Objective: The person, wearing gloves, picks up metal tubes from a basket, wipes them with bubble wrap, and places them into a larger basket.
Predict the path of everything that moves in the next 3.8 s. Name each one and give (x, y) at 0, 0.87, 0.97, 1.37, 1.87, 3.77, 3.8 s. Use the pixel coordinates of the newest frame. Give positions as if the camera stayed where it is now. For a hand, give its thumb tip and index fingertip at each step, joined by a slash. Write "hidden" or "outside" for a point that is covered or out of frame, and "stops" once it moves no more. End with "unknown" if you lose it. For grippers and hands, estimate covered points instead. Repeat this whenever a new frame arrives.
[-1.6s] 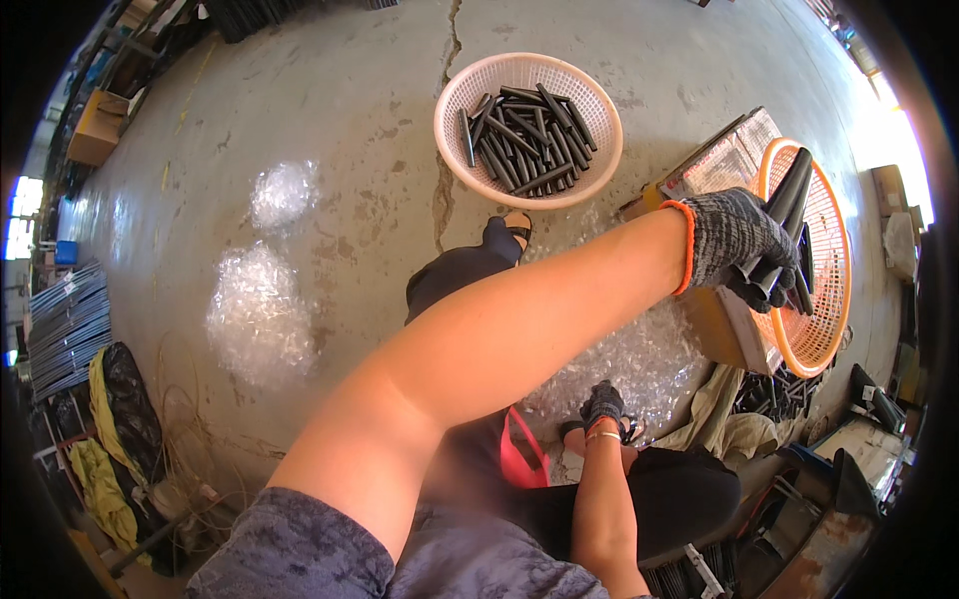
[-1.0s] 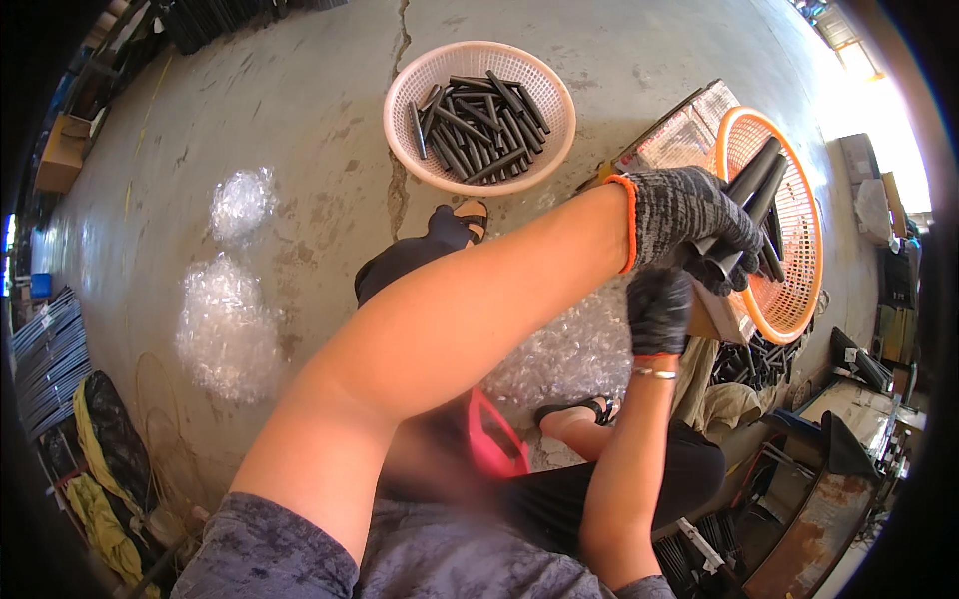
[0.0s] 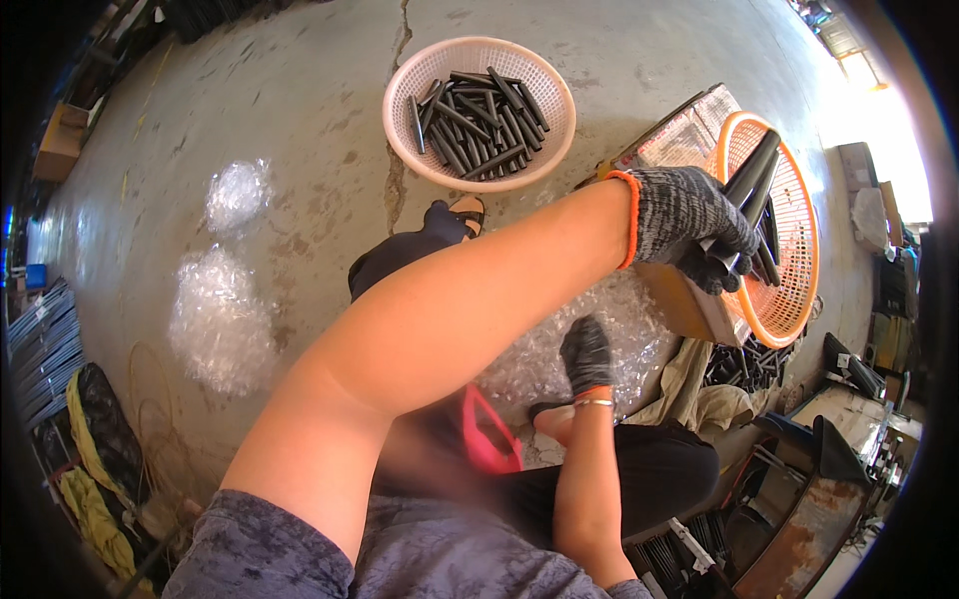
bunch of black metal tubes: (745, 198) (733, 169) (751, 167) (759, 211) (745, 204) (755, 183) (752, 183)
left hand: (758, 244)/(745, 254) (753, 232)/(745, 237) (757, 227)/(747, 233) (760, 266)/(764, 262) (736, 260)/(731, 266) (743, 244)/(735, 253) (743, 240)/(736, 251)
right hand: (583, 325)/(577, 331) (582, 329)/(586, 328) (578, 351)/(580, 353) (693, 251)/(704, 239) (591, 330)/(587, 334) (640, 317)/(637, 316) (660, 300)/(658, 299)

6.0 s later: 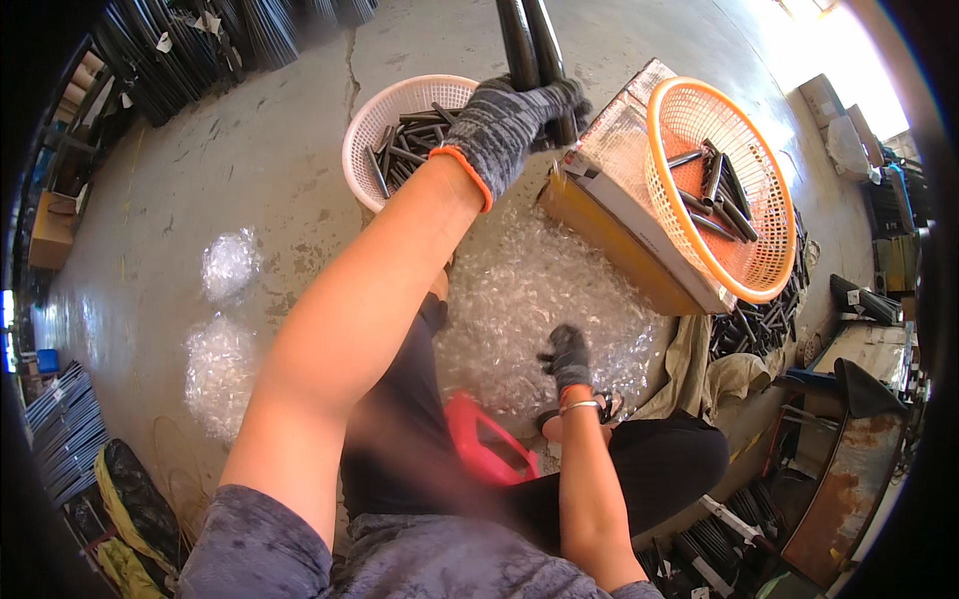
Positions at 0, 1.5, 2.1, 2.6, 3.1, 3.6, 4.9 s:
bunch of black metal tubes: (538, 63) (521, 87) (465, 129) (411, 118) (392, 121) (383, 119) (371, 69)
left hand: (574, 89)/(576, 97) (548, 109)/(555, 109) (486, 124)/(482, 126) (418, 98)/(422, 105) (387, 98)/(400, 105) (376, 104)/(389, 111) (392, 48)/(380, 57)
right hand: (555, 335)/(562, 328) (542, 325)/(545, 303) (567, 358)/(568, 335) (571, 358)/(573, 334) (573, 359)/(575, 336) (575, 359)/(578, 336) (587, 361)/(585, 307)

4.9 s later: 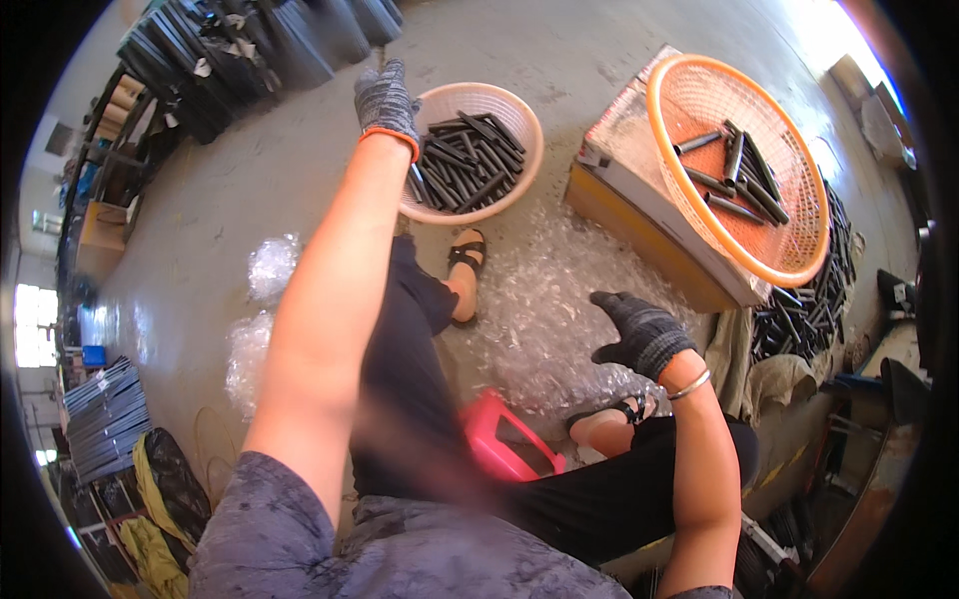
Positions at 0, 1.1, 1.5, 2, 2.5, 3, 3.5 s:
small clump of clear plastic wrap: (271, 267) (271, 267) (271, 267) (298, 259) (319, 256) (510, 137) (628, 284)
large heap of clear plastic wrap: (566, 311) (566, 311) (566, 311) (566, 311) (566, 311) (572, 300) (604, 356)
left hand: (394, 58)/(389, 66) (281, 287)/(251, 283) (280, 270)/(257, 278) (295, 292)/(285, 289) (302, 314)/(301, 314) (469, 144)/(471, 116) (577, 326)/(577, 247)
right hand: (603, 353)/(600, 296) (642, 372)/(653, 329) (662, 395)/(675, 354) (553, 360)/(548, 288) (534, 366)/(529, 345) (600, 317)/(587, 284) (631, 330)/(628, 277)

